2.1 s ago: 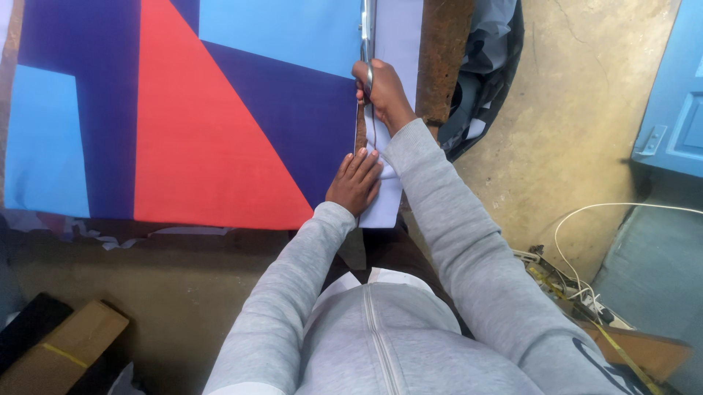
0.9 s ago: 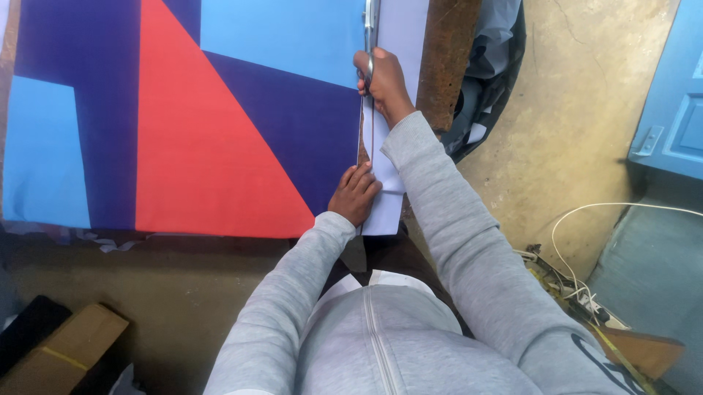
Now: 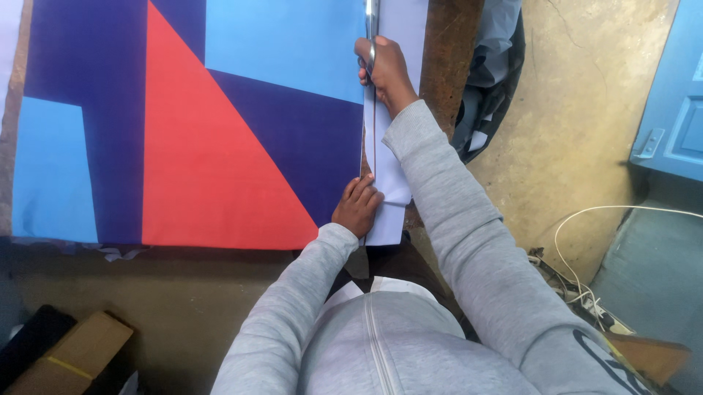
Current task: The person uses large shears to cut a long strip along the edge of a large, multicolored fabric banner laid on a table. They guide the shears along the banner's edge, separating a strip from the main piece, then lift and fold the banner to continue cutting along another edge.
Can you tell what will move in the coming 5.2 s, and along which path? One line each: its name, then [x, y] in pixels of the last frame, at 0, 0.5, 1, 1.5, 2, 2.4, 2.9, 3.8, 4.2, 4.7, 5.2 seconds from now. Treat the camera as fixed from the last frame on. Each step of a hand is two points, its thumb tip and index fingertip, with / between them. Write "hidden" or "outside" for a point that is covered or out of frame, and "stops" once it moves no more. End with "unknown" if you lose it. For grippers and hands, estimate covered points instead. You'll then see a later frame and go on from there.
large metal shears: [371, 22] [373, 18] [374, 12] outside [375, 11] [379, 53] [379, 49] [387, 19] [400, 4] outside outside
multicolored fabric banner: [209, 123] [209, 123] [209, 123] [209, 123] [209, 123] [209, 123] [204, 112] [198, 114] stops
left hand: [370, 200]/[380, 197] [371, 199]/[380, 198] [372, 200]/[381, 197] [375, 201]/[381, 198] [386, 205]/[381, 198] [308, 183]/[290, 165] [200, 230]/[200, 236] [252, 174]/[239, 163] [381, 135]/[381, 101] stops
right hand: [357, 52]/[365, 55] [359, 46]/[366, 50] [359, 47]/[369, 51] [360, 24]/[368, 27] [360, 46]/[366, 49] [368, 91]/[369, 95] [368, 88]/[369, 92] [383, 60]/[386, 72] [396, 39]/[405, 47] [424, 40]/[428, 49] [361, 16]/[363, 23]

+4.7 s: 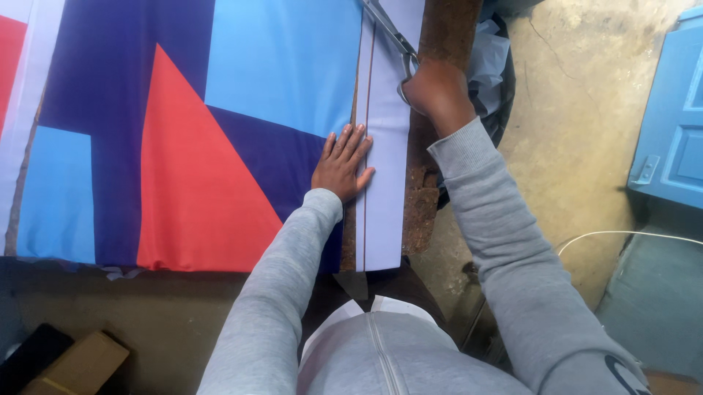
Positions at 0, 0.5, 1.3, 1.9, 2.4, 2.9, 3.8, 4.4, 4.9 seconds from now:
large metal shears: [400, 42] [366, 31] [361, 13] [359, 11] outside outside [361, 15] [422, 277] [369, 308]
left hand: [372, 168]/[371, 135] [371, 170]/[370, 139] [370, 171]/[369, 140] [370, 171]/[369, 140] [369, 171]/[369, 141] [369, 172]/[369, 141] [373, 170]/[371, 140] [286, 204]/[290, 197] [136, 309]/[142, 303]
right hand: [410, 83]/[414, 90] [352, 62]/[355, 67] [344, 36]/[348, 43] [345, 37]/[351, 40] [348, 14]/[352, 19] [348, 10]/[354, 14] [346, 47]/[350, 53] [400, 288]/[400, 290] [349, 312]/[349, 316]

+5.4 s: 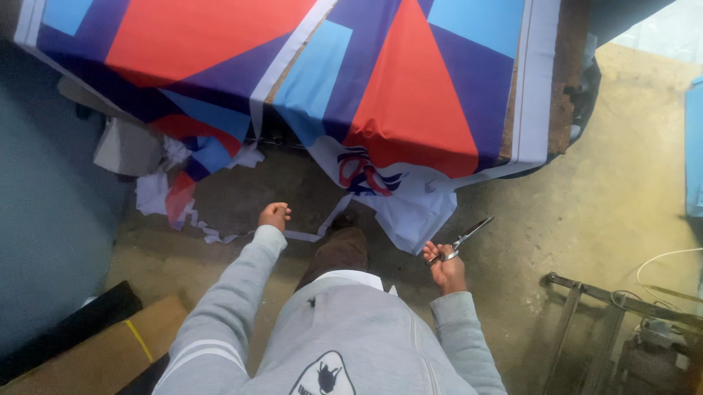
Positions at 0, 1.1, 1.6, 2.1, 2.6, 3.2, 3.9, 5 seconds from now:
large metal shears: [460, 240] [444, 175] [439, 165] [444, 198] [440, 279] [427, 351] [429, 372] [456, 248]
multicolored fabric banner: [313, 71] [319, 73] [316, 68] [317, 77] [304, 110] [294, 146] [300, 156] [306, 112]
left hand: [284, 206]/[287, 204] [163, 68]/[171, 89] [162, 83]/[169, 99] [161, 127]/[167, 140] [137, 216]/[140, 230] [116, 290]/[121, 305] [111, 304]/[114, 321] [164, 118]/[164, 119]
right hand: [437, 245]/[437, 246] [433, 164]/[431, 169] [420, 154]/[421, 159] [420, 195]/[421, 198] [414, 277]/[415, 281] [406, 344]/[404, 346] [408, 364]/[403, 368] [432, 240]/[428, 239]

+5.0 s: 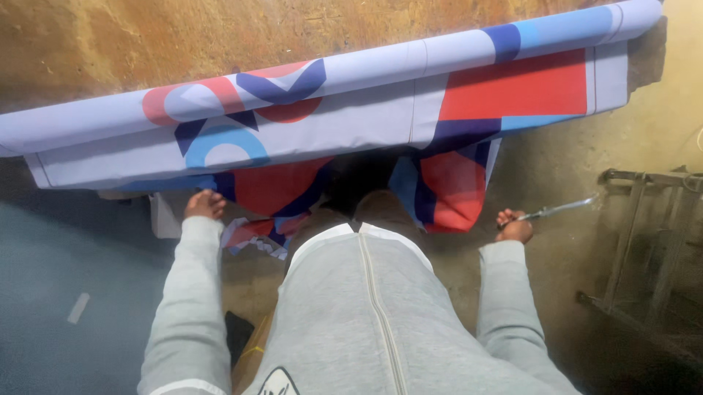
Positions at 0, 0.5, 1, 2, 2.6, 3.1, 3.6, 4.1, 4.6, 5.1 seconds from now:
large metal shears: [545, 213] [547, 78] [537, 68] [507, 41] [440, 162] [430, 150] [417, 142] [419, 141] [420, 138] [422, 119]
multicolored fabric banner: [341, 121] [360, 115] [379, 35] [367, 90] stops
left hand: [208, 191]/[208, 191] [208, 90]/[208, 109] outside [302, 112]/[301, 112] [332, 150]/[332, 147] [381, 149]/[379, 145] [394, 155]/[390, 149] stops
right hand: [515, 210]/[510, 210] [512, 82]/[511, 85] unknown

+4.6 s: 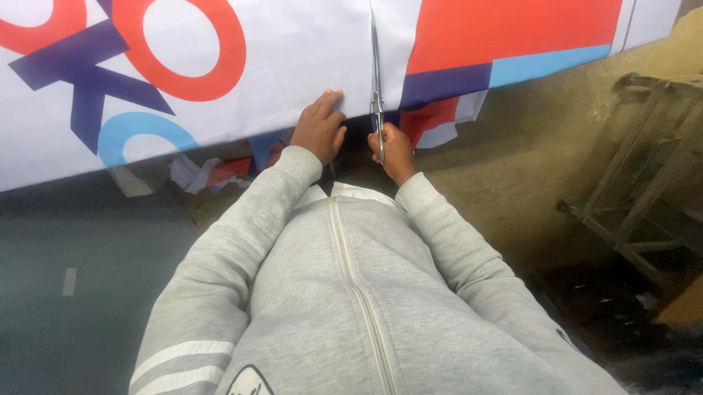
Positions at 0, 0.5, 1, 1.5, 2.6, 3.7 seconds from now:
large metal shears: [377, 101] [377, 78] [379, 52] [380, 31] outside outside
left hand: [347, 127]/[342, 119] [345, 130]/[341, 122] [345, 131]/[342, 122] [345, 131]/[342, 123] [342, 125]/[342, 124] outside
right hand: [370, 136]/[374, 142] [372, 117]/[376, 124] [375, 97]/[379, 101] [376, 79]/[380, 82] [379, 34]/[387, 37] outside

